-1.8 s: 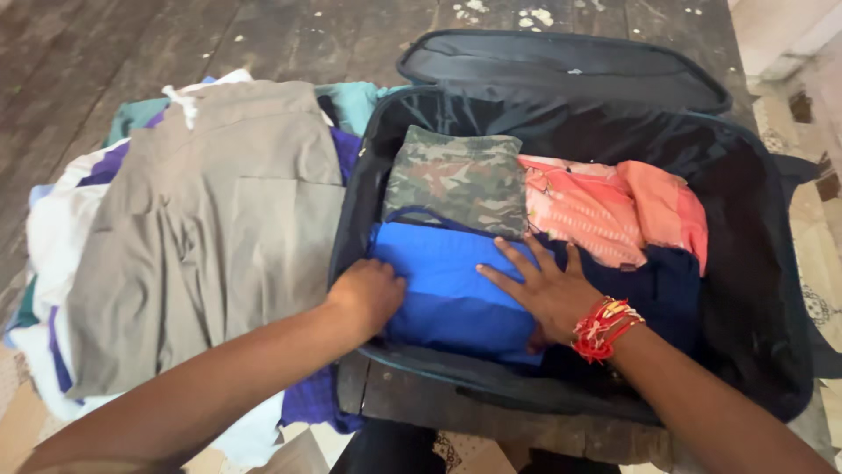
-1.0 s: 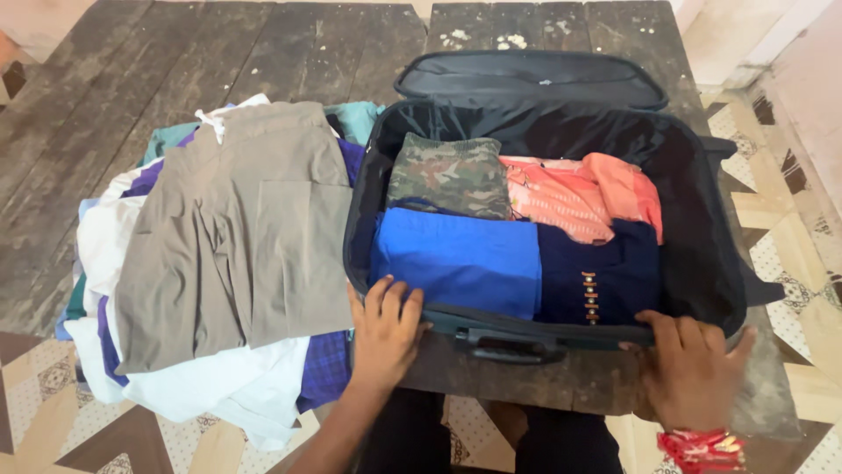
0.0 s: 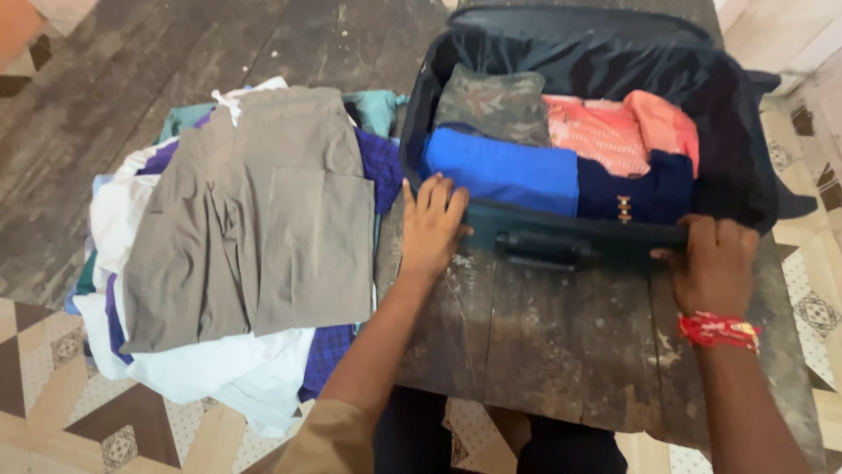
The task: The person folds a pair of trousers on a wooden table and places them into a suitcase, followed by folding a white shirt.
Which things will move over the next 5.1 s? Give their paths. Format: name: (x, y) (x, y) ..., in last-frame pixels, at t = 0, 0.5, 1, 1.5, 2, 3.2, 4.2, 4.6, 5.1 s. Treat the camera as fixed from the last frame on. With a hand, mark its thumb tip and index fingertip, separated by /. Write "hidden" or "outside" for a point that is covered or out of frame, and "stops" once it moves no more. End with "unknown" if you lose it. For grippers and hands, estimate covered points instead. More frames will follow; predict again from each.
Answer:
dark green suitcase: (588, 142) (583, 152) (581, 179) stops
khaki drawstring trousers: (253, 217) (253, 217) (253, 217) (276, 230) (291, 217) (471, 341) (477, 355) (483, 360) (504, 340)
left hand: (469, 231)/(464, 192) (465, 225)/(462, 183) (460, 272)/(459, 213) (306, 357)/(272, 314) (302, 334)/(297, 320) outside (343, 433)/(328, 414) (441, 357)/(435, 309) (418, 300)/(403, 259)
right hand: (653, 250)/(684, 229) (646, 251)/(681, 227) (625, 288)/(677, 240) (557, 375)/(579, 341) (551, 374)/(577, 343) (661, 397)/(653, 383) (704, 392)/(756, 381) (657, 379)/(685, 353) (655, 371)/(695, 335)

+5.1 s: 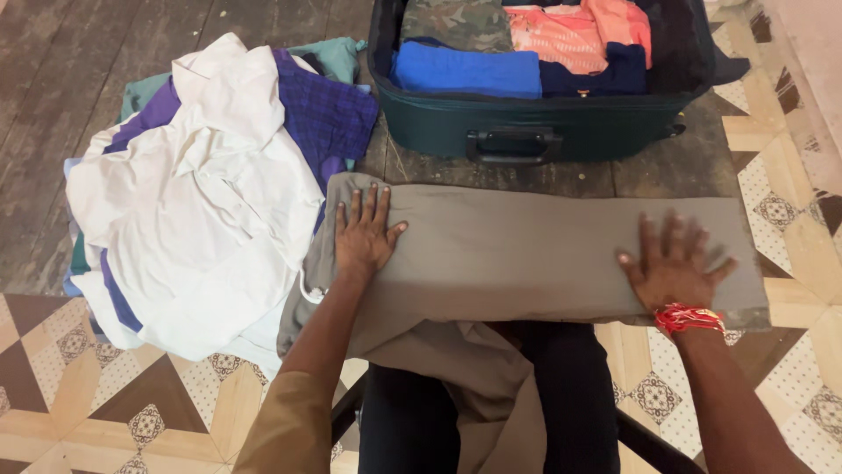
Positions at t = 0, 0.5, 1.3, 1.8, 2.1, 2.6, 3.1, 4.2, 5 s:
khaki drawstring trousers: (493, 270) (494, 255) (492, 249) (492, 242) (489, 242) (494, 247) (494, 251) (488, 264) (501, 284)
left hand: (402, 224)/(384, 187) (406, 198)/(390, 160) (422, 198)/(412, 167) (432, 222)/(419, 189) (431, 222)/(419, 188) (434, 206)/(421, 170) (430, 199)/(416, 167) (315, 334)/(280, 322) (267, 308)/(279, 306)
right hand: (625, 251)/(658, 214) (563, 228)/(582, 190) (695, 206)/(725, 185) (552, 252)/(559, 212) (685, 237)/(719, 213) (648, 228)/(673, 198) (638, 197)/(665, 168) (587, 447)/(555, 436) (721, 436)/(728, 399)

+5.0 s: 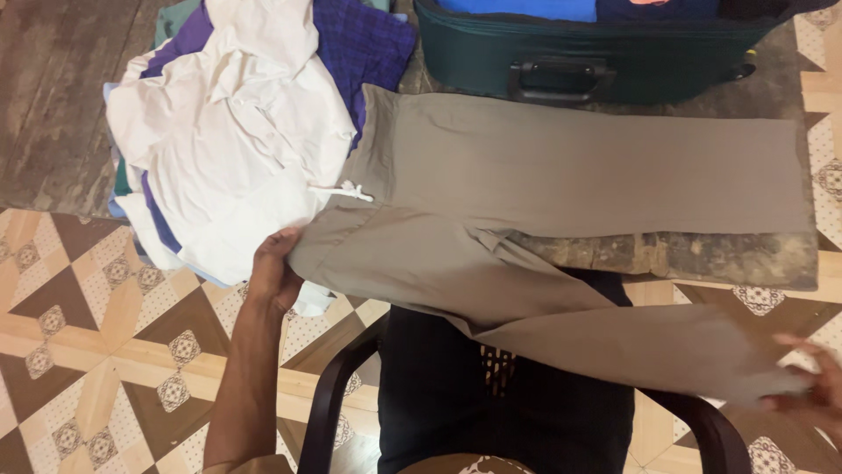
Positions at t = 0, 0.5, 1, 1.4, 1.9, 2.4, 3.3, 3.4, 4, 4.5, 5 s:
khaki drawstring trousers: (526, 224) (519, 227) (526, 234) (534, 230) (581, 176) (561, 158) (558, 154) (556, 153) (539, 153) (545, 158) (548, 156)
left hand: (296, 232)/(307, 232) (325, 256)/(317, 244) (302, 242)/(286, 238) (300, 235)/(289, 228) (341, 119)/(338, 119) (376, 82)/(355, 89) (445, 140)/(433, 104) (445, 141)/(433, 104) (447, 138)/(433, 102) (459, 123)/(450, 92) (440, 135)/(437, 101)
right hand: (732, 384)/(745, 352) (632, 345)/(623, 296) (731, 380)/(723, 362) (754, 397)/(760, 383) outside (777, 119)/(803, 120) (707, 153)/(735, 120) (719, 142)/(757, 116) (706, 127)/(742, 100) (657, 135)/(696, 104) (673, 140)/(713, 109)

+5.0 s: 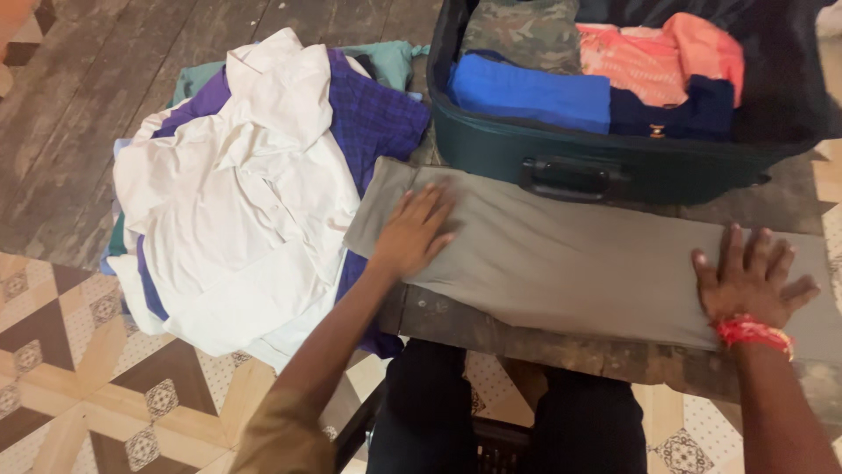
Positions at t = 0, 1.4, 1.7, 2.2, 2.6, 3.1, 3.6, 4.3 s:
khaki drawstring trousers: (566, 263) (623, 311) (580, 335) (558, 304) (559, 302) (562, 305) (551, 303) (557, 291)
left hand: (452, 236)/(450, 200) (372, 268)/(368, 258) (336, 249)/(337, 245) (445, 284)/(438, 242) (459, 291)/(450, 247) (449, 294)/(440, 247) (354, 261)/(332, 255) (391, 224)/(371, 198)
right hand: (700, 256)/(742, 226) outside outside (611, 287)/(626, 244) (551, 286)/(565, 244) (743, 314)/(786, 282) (741, 312)/(781, 280) (693, 297)/(741, 260)

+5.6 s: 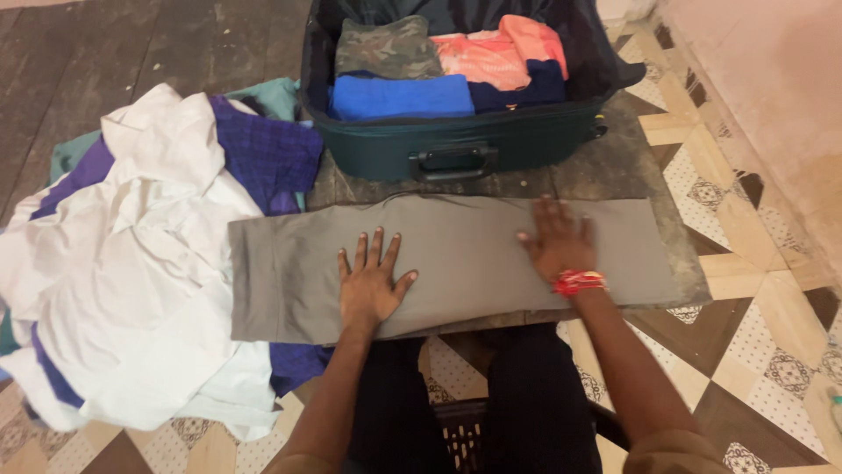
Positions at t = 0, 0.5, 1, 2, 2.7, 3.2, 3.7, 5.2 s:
khaki drawstring trousers: (454, 263) (439, 260) (446, 259) (450, 261) (420, 270) (408, 274) (406, 272) (375, 276)
left hand: (415, 272)/(396, 235) (412, 267)/(393, 229) (408, 267)/(384, 225) (590, 228)/(572, 208) (542, 247)/(552, 242) (538, 281)/(530, 246) (575, 320)/(551, 263) (432, 320)/(428, 293)
right hand: (520, 236)/(536, 199) (590, 213)/(614, 187) (651, 266)/(674, 261) (656, 270)/(665, 262) (559, 279)/(554, 257) (539, 251)/(540, 215) (537, 250)/(535, 215) (618, 214)/(606, 208)

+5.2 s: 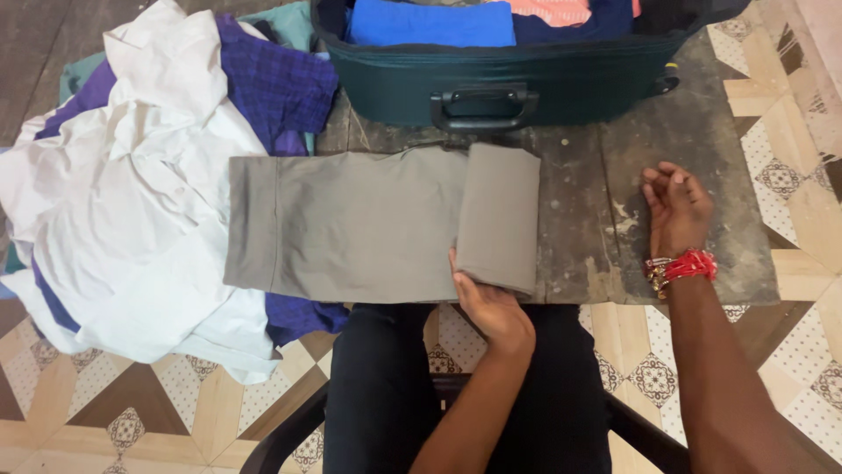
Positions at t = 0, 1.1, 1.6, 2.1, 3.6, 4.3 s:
khaki drawstring trousers: (395, 224) (393, 232) (401, 240) (387, 250) (373, 253) (513, 229)
left hand: (454, 274)/(451, 246) (542, 308)/(524, 250) (542, 299)/(537, 265) (410, 305)/(425, 281) (438, 317)/(442, 281) (565, 301)/(559, 255)
right hand: (679, 175)/(665, 168) (495, 173)/(513, 142) (559, 217)/(570, 184) (572, 213)/(580, 187) (498, 187)/(500, 164) (636, 233)/(594, 202)

